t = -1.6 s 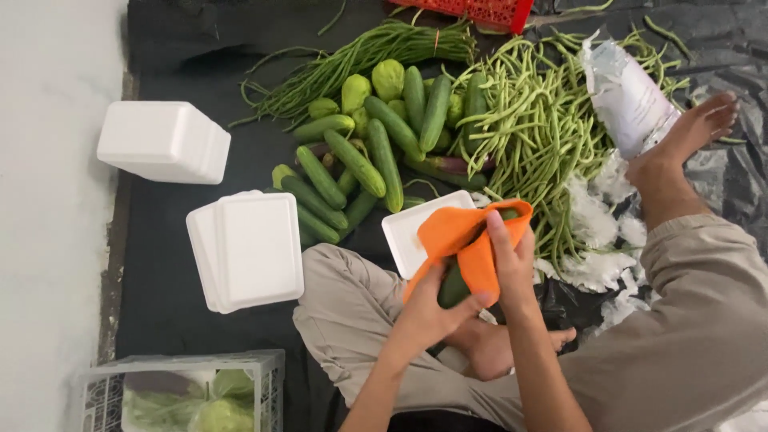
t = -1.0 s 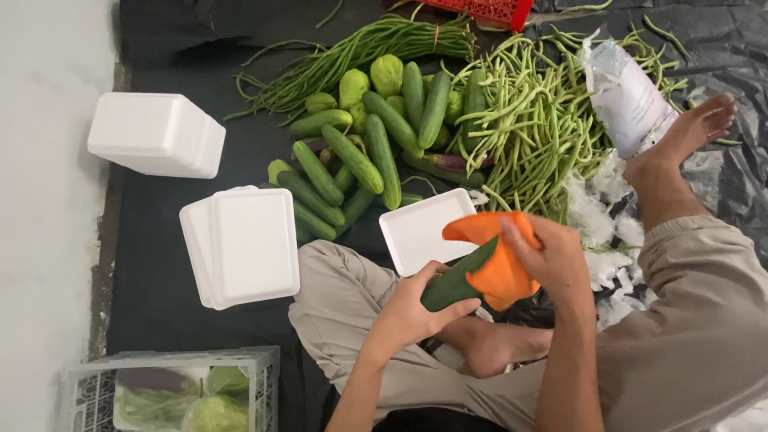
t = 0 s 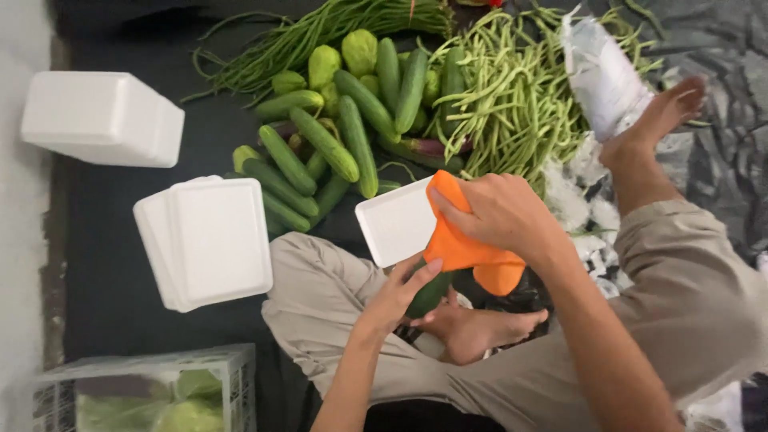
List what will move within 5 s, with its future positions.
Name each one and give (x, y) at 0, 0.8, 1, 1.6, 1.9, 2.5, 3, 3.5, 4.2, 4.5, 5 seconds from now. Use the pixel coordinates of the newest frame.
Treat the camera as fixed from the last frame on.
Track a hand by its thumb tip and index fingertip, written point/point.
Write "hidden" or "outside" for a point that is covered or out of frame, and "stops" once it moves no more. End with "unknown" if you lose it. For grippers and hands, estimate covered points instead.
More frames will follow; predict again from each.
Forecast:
dark green cucumber: (439, 266) (417, 241) (428, 238) (411, 237) (430, 261) (422, 262) (397, 237) (434, 263) (395, 233) (400, 235) (392, 218)
orange cloth: (466, 240) (438, 205) (408, 232) (399, 255) (425, 202) (418, 218) (397, 283) (451, 197) (438, 237) (401, 217) (423, 270)
left hand: (443, 256)/(447, 276) (397, 219)/(413, 229) (402, 230)/(428, 241) (393, 236)/(434, 254) (394, 241)/(439, 262) (391, 241)/(434, 256) (378, 238)/(395, 240) (390, 234)/(450, 275) (387, 218)/(401, 210) (368, 206)/(403, 210) (367, 214)/(412, 218)
right hand: (437, 192)/(484, 214) (429, 221)/(431, 188) (421, 243)/(407, 234) (393, 301)/(398, 263) (434, 213)/(425, 195) (433, 236)/(420, 206) (411, 313)/(380, 292) (449, 198)/(454, 180) (422, 231)/(425, 200) (406, 241)/(387, 201) (431, 295)/(411, 250)

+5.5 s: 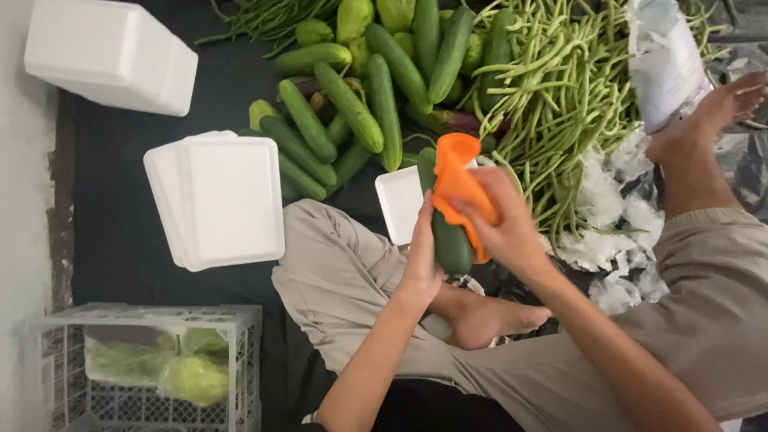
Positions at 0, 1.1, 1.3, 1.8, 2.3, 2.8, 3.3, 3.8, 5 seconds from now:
dark green cucumber: (442, 216) (450, 223) (451, 213) (486, 258) (443, 224) (491, 260) (415, 205) (487, 255) (418, 200)
orange cloth: (462, 192) (480, 222) (474, 223) (511, 215) (466, 246) (513, 209) (457, 242) (524, 222) (459, 255)
left hand: (428, 189)/(444, 186) (441, 192)/(443, 187) (441, 192)/(448, 188) (483, 225)/(490, 209) (429, 183)/(447, 208) (472, 211)/(491, 218) (383, 177)/(411, 181) (473, 200)/(481, 205) (398, 199)/(414, 191)
right hand: (459, 199)/(468, 170) (468, 206)/(472, 195) (458, 210)/(476, 221) (510, 188)/(520, 188) (451, 226)/(463, 231) (509, 180)/(515, 188) (456, 228)/(459, 231) (561, 190)/(563, 204) (453, 263)/(450, 223)

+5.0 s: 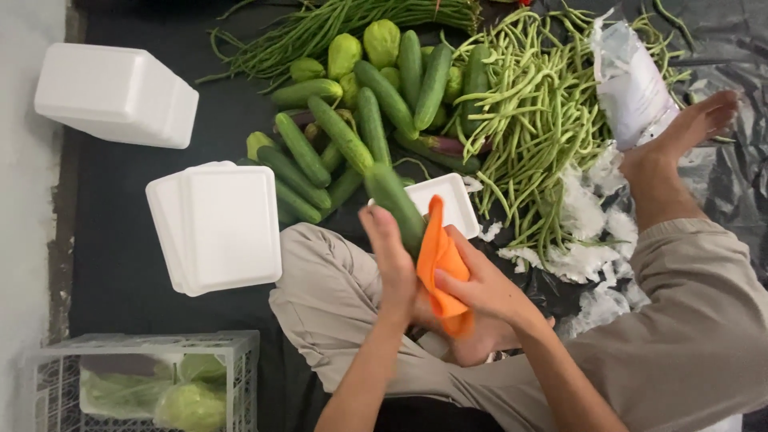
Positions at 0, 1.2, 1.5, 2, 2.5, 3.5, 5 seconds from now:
dark green cucumber: (400, 216) (466, 243) (430, 224) (464, 248) (452, 250) (439, 234) (450, 247)
orange cloth: (442, 266) (505, 227) (441, 255) (490, 235) (475, 244) (488, 236) (463, 235)
left hand: (380, 215)/(394, 207) (456, 236)/(453, 225) (411, 222)/(423, 217) (456, 249)/(452, 231) (425, 233)/(445, 233) (433, 230)/(442, 221) (443, 229)/(451, 199)
right hand: (437, 274)/(432, 236) (484, 243)/(490, 218) (435, 259)/(453, 235) (480, 238)/(499, 212) (462, 245)/(478, 224) (483, 224)/(501, 202) (461, 246)/(466, 207)

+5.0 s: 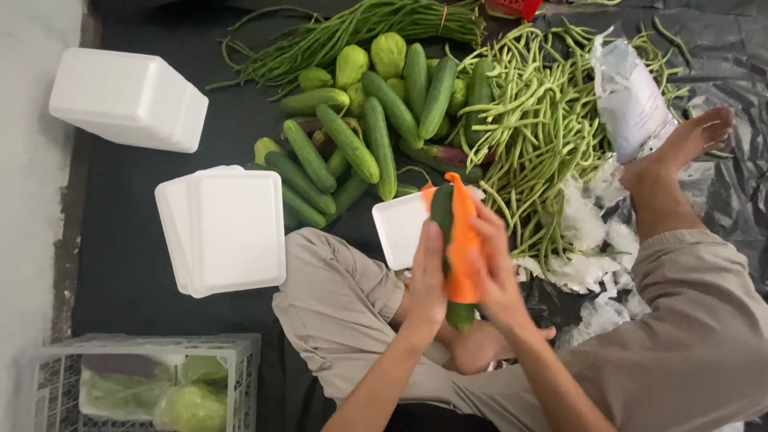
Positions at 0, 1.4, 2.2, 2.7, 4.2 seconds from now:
dark green cucumber: (449, 252) (453, 210) (470, 243) (501, 262) (413, 230)
orange cloth: (462, 240) (466, 261) (476, 286) (474, 290) (465, 253)
left hand: (442, 234)/(449, 205) (451, 250)/(439, 233) (417, 237)/(441, 249) (446, 257)/(465, 242) (414, 239)/(426, 222)
right hand: (460, 251)/(465, 213) (466, 266)/(455, 274) (475, 269)/(467, 238) (472, 296)/(461, 240) (449, 268)/(474, 212)

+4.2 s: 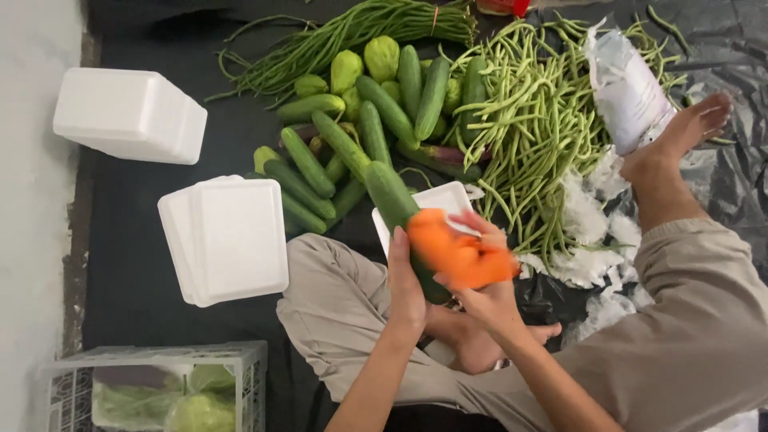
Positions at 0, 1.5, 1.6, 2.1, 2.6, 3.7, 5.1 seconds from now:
dark green cucumber: (407, 230) (461, 243) (467, 244) (450, 246) (433, 236) (457, 267) (441, 243)
orange cloth: (458, 252) (491, 223) (480, 217) (457, 258) (440, 277) (483, 223) (457, 272)
left hand: (408, 239)/(420, 222) (481, 271)/(451, 217) (480, 272)/(456, 220) (426, 257)/(437, 237) (405, 242)/(420, 224) (461, 280)/(447, 250) (418, 249)/(425, 254)
right hand: (444, 267)/(466, 210) (510, 201)/(505, 198) (510, 192)/(503, 190) (465, 236)/(471, 252) (443, 272)/(458, 274) (492, 190)/(500, 196) (458, 254)/(447, 258)

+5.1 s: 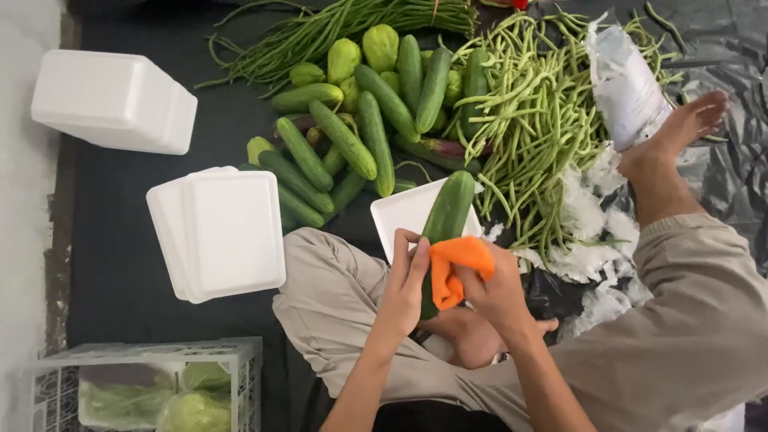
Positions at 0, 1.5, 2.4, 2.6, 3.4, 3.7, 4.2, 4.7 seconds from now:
dark green cucumber: (443, 238) (423, 243) (463, 254) (432, 238) (415, 250) (420, 248) (428, 245) (436, 242)
orange cloth: (457, 266) (447, 248) (521, 227) (440, 255) (472, 190) (405, 252) (419, 249) (448, 269)
left hand: (420, 243)/(426, 248) (435, 243)/(427, 238) (473, 295)/(459, 256) (435, 255)/(430, 235) (408, 252)/(413, 240) (397, 242)/(404, 230) (388, 240)/(398, 230) (386, 245)/(400, 236)
right hand: (459, 249)/(447, 253) (478, 257)/(468, 239) (519, 227)/(526, 204) (439, 270)/(471, 230) (517, 185)/(496, 177) (438, 276)/(413, 235) (447, 219)/(450, 188) (460, 227)/(476, 244)

